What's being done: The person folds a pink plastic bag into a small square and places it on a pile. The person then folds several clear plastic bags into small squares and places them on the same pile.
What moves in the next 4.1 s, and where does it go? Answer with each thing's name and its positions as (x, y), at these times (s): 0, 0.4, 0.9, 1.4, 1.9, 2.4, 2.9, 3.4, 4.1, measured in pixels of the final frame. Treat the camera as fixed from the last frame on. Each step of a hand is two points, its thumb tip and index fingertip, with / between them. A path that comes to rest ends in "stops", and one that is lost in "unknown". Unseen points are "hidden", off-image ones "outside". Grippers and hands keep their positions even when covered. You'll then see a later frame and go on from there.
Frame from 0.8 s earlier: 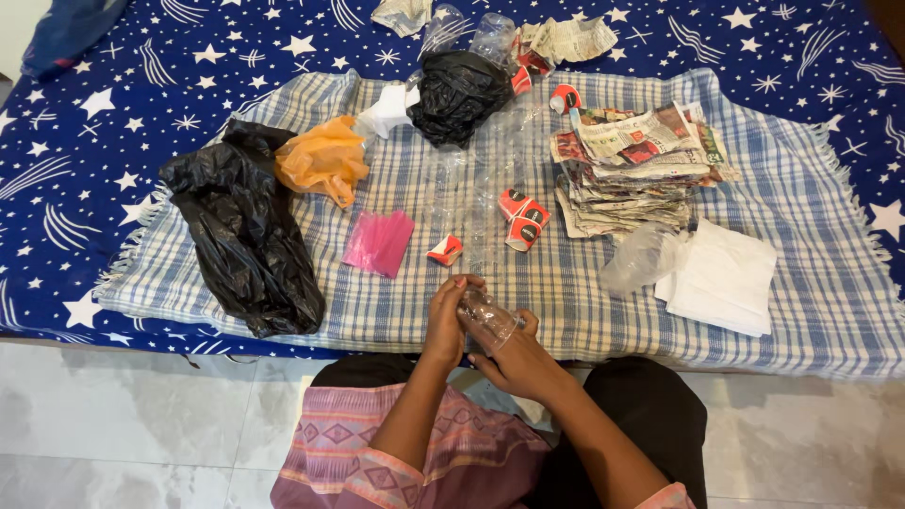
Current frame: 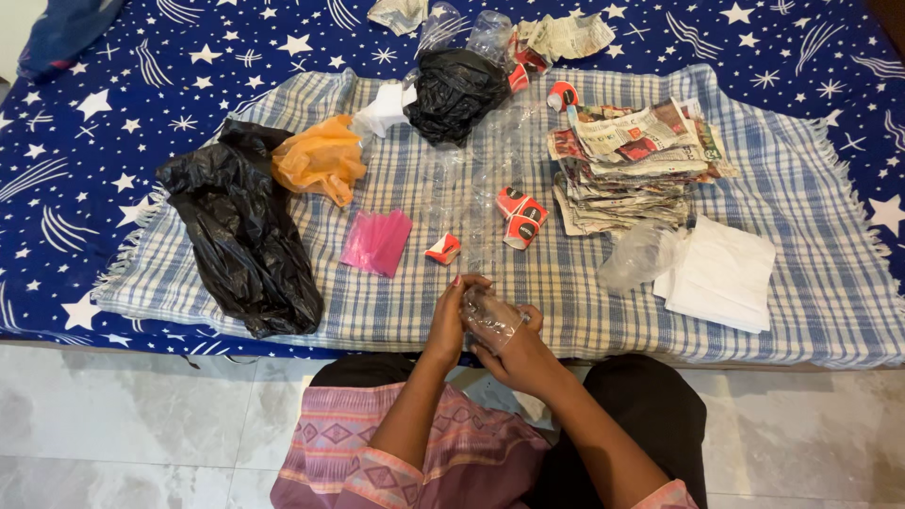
clear plastic cup: (489, 318) (477, 318) (461, 311) (464, 311) (479, 326) (469, 319) (453, 305) (461, 304) (455, 294)
left hand: (457, 278)/(484, 284) (450, 278)/(469, 283) (428, 270)/(441, 273) (433, 278)/(449, 278) (460, 284)/(470, 287) (447, 278)/(452, 280) (420, 271)/(428, 270) (431, 272)/(434, 270) (424, 275)/(427, 275)
right hand: (477, 352)/(465, 319) (476, 354)/(456, 321) (471, 353)/(451, 327) (463, 356)/(451, 320) (461, 367)/(459, 326) (466, 359)/(455, 327) (465, 355)/(463, 333) (488, 341)/(478, 326) (692, 266)/(694, 244)

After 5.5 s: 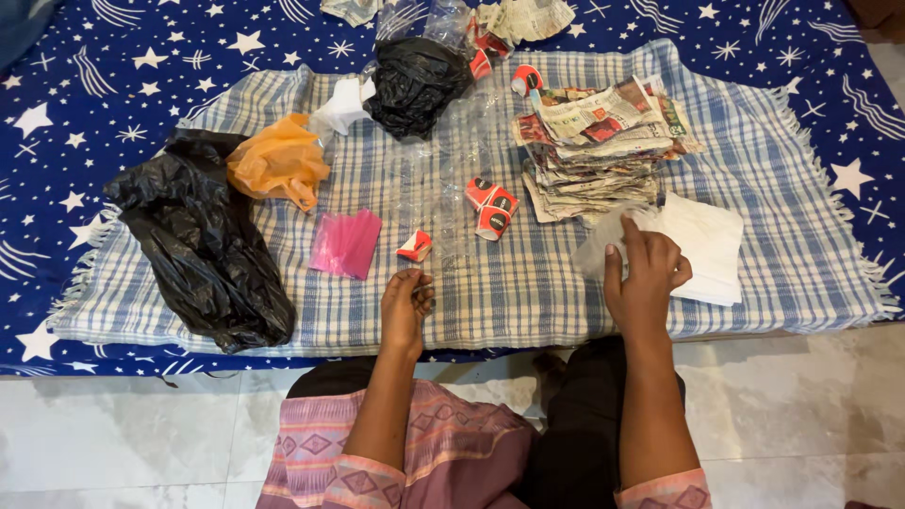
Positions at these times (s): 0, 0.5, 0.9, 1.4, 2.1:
clear plastic cup: (600, 254) (587, 268) (474, 300) (481, 296) (492, 300)
left hand: (414, 274)/(418, 274) (443, 280)/(437, 267) (469, 303)/(462, 273) (465, 288)/(463, 277) (484, 304)/(483, 297)
right hand: (610, 249)/(624, 219) (567, 267)/(580, 240) (470, 319)/(469, 280) (477, 311)/(489, 265) (480, 324)/(487, 263)

